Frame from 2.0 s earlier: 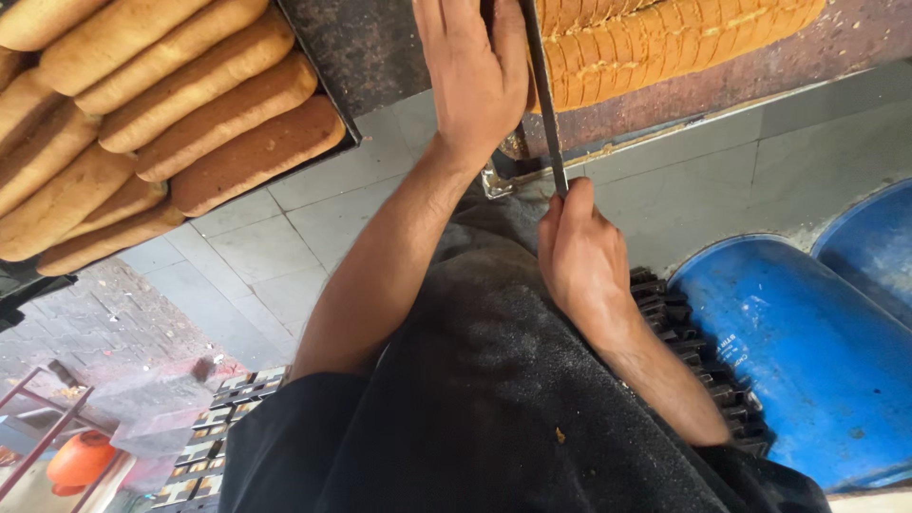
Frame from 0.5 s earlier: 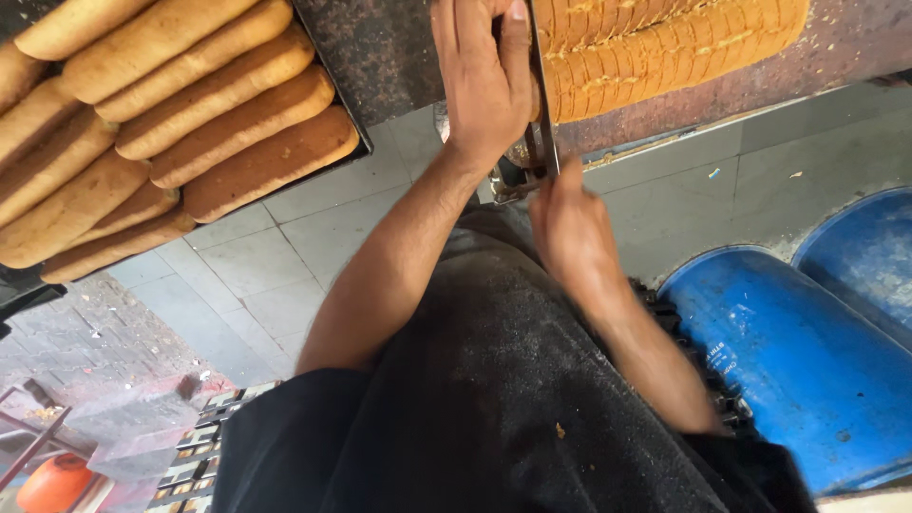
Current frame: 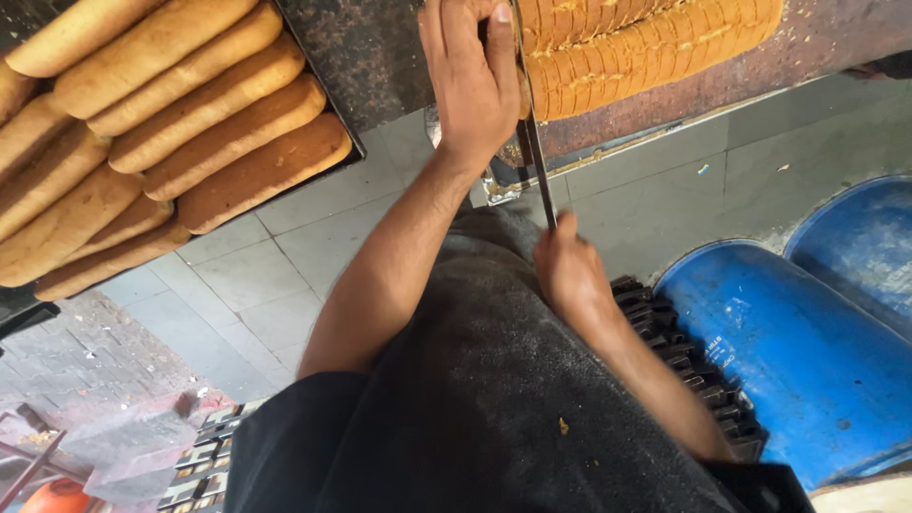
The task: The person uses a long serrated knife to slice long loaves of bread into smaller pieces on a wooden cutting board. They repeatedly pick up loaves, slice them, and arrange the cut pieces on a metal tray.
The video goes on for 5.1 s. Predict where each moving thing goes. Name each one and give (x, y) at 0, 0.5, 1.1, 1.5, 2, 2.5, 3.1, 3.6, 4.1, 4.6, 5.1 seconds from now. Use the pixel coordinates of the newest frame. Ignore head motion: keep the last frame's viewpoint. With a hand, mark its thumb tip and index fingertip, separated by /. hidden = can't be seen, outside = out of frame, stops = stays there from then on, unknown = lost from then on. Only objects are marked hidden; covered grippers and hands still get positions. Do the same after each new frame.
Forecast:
long serrated knife: (533, 125) (640, 106) (613, 115) (546, 94) (536, 107) (536, 102) (530, 86) (537, 80) outside outside outside
sliced bread loaf: (648, 60) (686, 58) stops
small bread end piece: hidden hidden (505, 92) (528, 102) (534, 100) (540, 95) (540, 83) (553, 86) (566, 108) (583, 83) (602, 31)
left hand: (502, 11)/(500, 19) (493, 16)/(488, 1) (512, 114)/(508, 55) (518, 104)/(515, 81) (518, 101)/(518, 88) (523, 97)/(515, 100) (514, 87)/(511, 91) (524, 90)/(525, 83) outside (583, 104)/(564, 60) (589, 52)/(563, 12)
right hand: (542, 228)/(555, 222) (607, 225)/(621, 223) (595, 233)/(603, 231) (558, 216)/(574, 215) (553, 222)/(568, 223) (543, 216)/(559, 210) (544, 220)/(559, 210) (545, 203)/(562, 193) (900, 110)/(907, 122) (903, 31)/outside outside

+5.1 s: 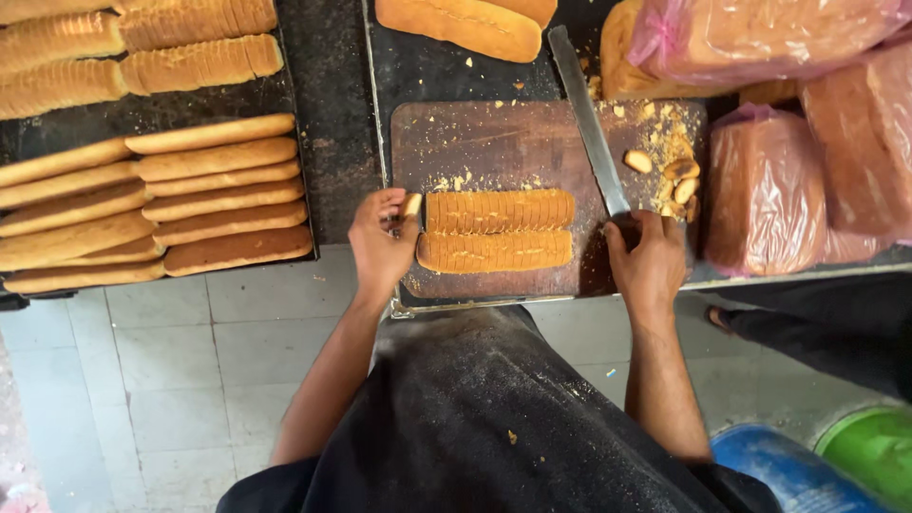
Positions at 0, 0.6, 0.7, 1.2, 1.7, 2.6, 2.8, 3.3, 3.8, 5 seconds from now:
long serrated knife: (596, 150) (575, 156) (575, 156) (575, 156) (575, 156) (575, 156) (575, 156) (575, 156) (575, 156) (451, 241)
sliced bread loaf: (500, 211) (482, 206) (483, 201) (467, 199) (320, 170) (122, 139) (122, 135) (113, 130) stops
left hand: (412, 216)/(400, 190) (419, 225)/(410, 193) (423, 219)/(409, 185) (413, 224)/(422, 179) (259, 188)/(257, 147) (49, 164)/(31, 119) (45, 167)/(13, 126) (27, 163)/outside (336, 271)/(336, 237) (432, 245)/(432, 240)
right hand: (611, 226)/(638, 214) (537, 215)/(554, 182) (530, 218)/(549, 178) (508, 225)/(498, 174) (346, 196)/(327, 143) (110, 143)/(93, 104) (116, 133)/(101, 99) (125, 116)/(110, 85) (518, 222)/(525, 216) (452, 317)/(460, 320)

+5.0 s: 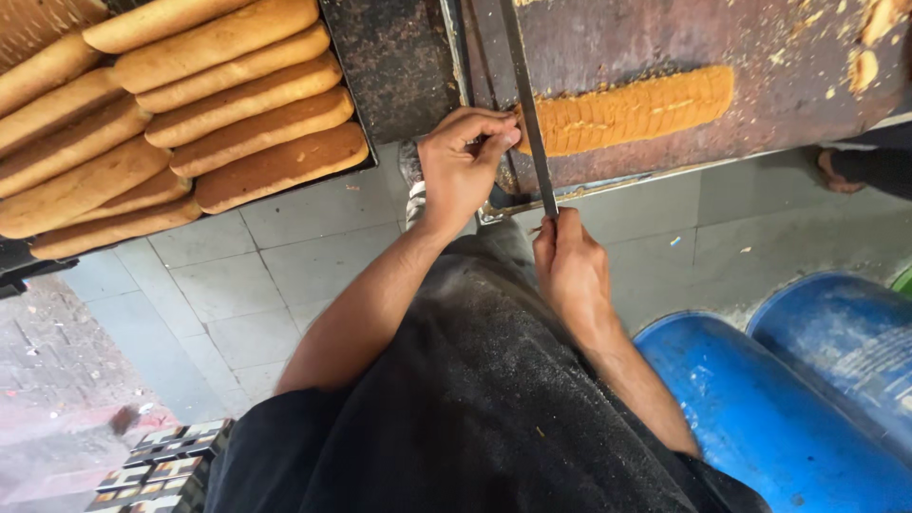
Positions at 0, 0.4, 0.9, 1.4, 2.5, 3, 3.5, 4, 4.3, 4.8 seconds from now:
long serrated knife: (530, 121) (521, 126) (519, 141) (522, 153) (667, 82) (778, 8) outside stops
sliced bread loaf: (624, 113) (621, 110) (616, 113) (621, 104) (677, 124) (663, 121) (636, 129) (578, 124) (367, 44) outside
left hand: (512, 129)/(511, 122) (505, 129)/(501, 127) (501, 126)/(498, 128) (505, 126)/(503, 123) (637, 94)/(654, 59) (585, 195)/(586, 90) (567, 177)/(576, 109) (508, 150)/(508, 109) (271, 78)/(256, 23) (203, 45)/outside
right hand: (545, 223)/(555, 225) (534, 243)/(544, 242) (531, 262)/(542, 258) (531, 271)/(543, 266) (623, 213)/(644, 205) (819, 124)/(857, 103) (705, 165)/(726, 76) (634, 151)/(620, 81) (407, 67)/outside outside

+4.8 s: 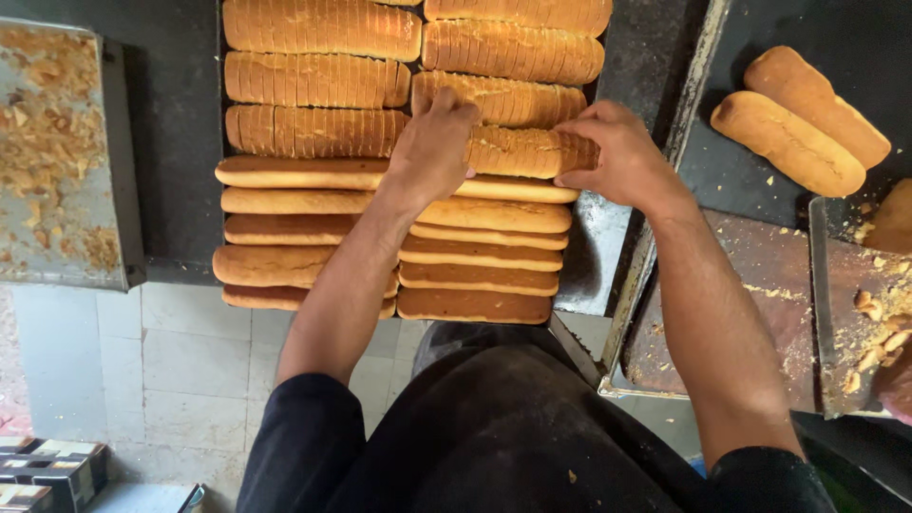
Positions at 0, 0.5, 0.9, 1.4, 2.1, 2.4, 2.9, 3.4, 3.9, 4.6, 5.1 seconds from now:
sliced bread loaf: (513, 151) (511, 150) (455, 157) stops
long unsliced loaf: (302, 172) (302, 172) (302, 172) (296, 184) (288, 187) (285, 191) (333, 131) (380, 110) (293, 55) (298, 97) (298, 97)
cracked unsliced loaf: (506, 190) (506, 190) (506, 190) (462, 197) (459, 196) (452, 194) (463, 141) (464, 127) (459, 138) (517, 169) (685, 357)
half loaf piece: hidden hidden hidden hidden hidden hidden hidden hidden hidden (446, 122) (622, 300)
left hand: (463, 170)/(474, 117) (454, 157)/(456, 120) (339, 189)/(317, 156) (327, 201)/(315, 169) (324, 206)/(318, 172) (324, 200)/(318, 175) (320, 124)/(326, 126) (377, 90)/(382, 95) (331, 94)/(369, 15) (424, 149)/(485, 95) (629, 332)/(627, 307)
right hand: (564, 183)/(562, 129) (565, 166)/(573, 124) (542, 186)/(556, 159) (491, 215)/(488, 190) (470, 217)/(470, 185) (454, 216)/(453, 185) (490, 154)/(474, 129) (466, 154)/(479, 96) (450, 194)/(481, 109) (492, 199)/(524, 109) (668, 363)/(713, 287)

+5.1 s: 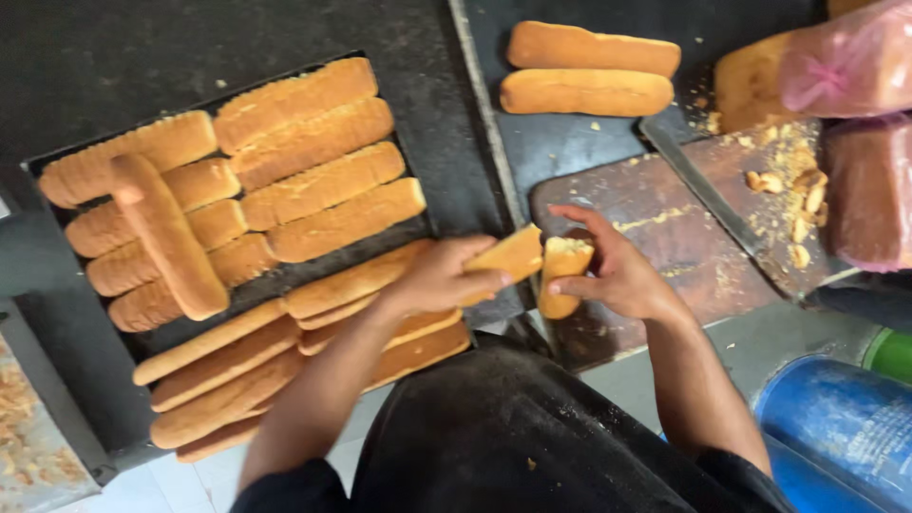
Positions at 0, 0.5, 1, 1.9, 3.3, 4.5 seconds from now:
long unsliced loaf: (168, 235) (168, 235) (168, 235) (168, 235) (320, 109) (559, 42)
cracked unsliced loaf: (564, 276) (641, 294) (639, 227) outside stops
half loaf piece: (503, 259) (565, 276) (537, 233) outside stops
left hand: (506, 278)/(507, 262) (594, 300)/(583, 264) (580, 262)/(558, 224) (535, 29)/outside (331, 147)/(309, 131) (291, 348)/(262, 333)
right hand: (552, 288)/(552, 211) (640, 313)/(637, 257) (644, 238)/(637, 189) (684, 13)/outside (616, 323)/(622, 313) (401, 301)/(388, 267)

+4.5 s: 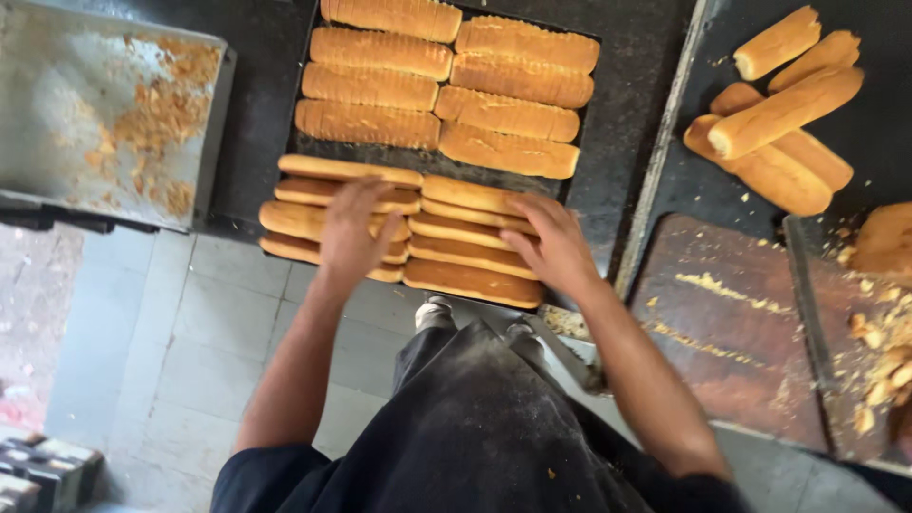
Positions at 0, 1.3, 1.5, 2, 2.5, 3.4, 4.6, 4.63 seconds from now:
long serrated knife: (812, 328) (812, 328) (812, 328) (812, 328) (812, 328) (812, 328) (603, 422) (602, 418)
long unsliced loaf: (349, 170) (359, 187) (358, 183) (365, 150) (425, 220) (541, 338) (585, 478) (584, 473)
long unsliced loaf: (482, 197) (484, 199) (483, 194) (500, 180) (531, 246) (508, 324) (547, 469) (545, 464)
left hand: (399, 211)/(389, 185) (348, 211)/(363, 179) (351, 211)/(360, 179) (353, 182)/(355, 145) (452, 243)/(448, 206) (526, 324)/(539, 304) (565, 469)/(578, 420) (563, 464)/(576, 416)
right hand: (505, 233)/(514, 201) (488, 227)/(490, 191) (491, 227)/(495, 188) (501, 218)/(513, 169) (561, 252)/(524, 233) (613, 384)/(640, 372) outside/(639, 495) outside/(641, 496)

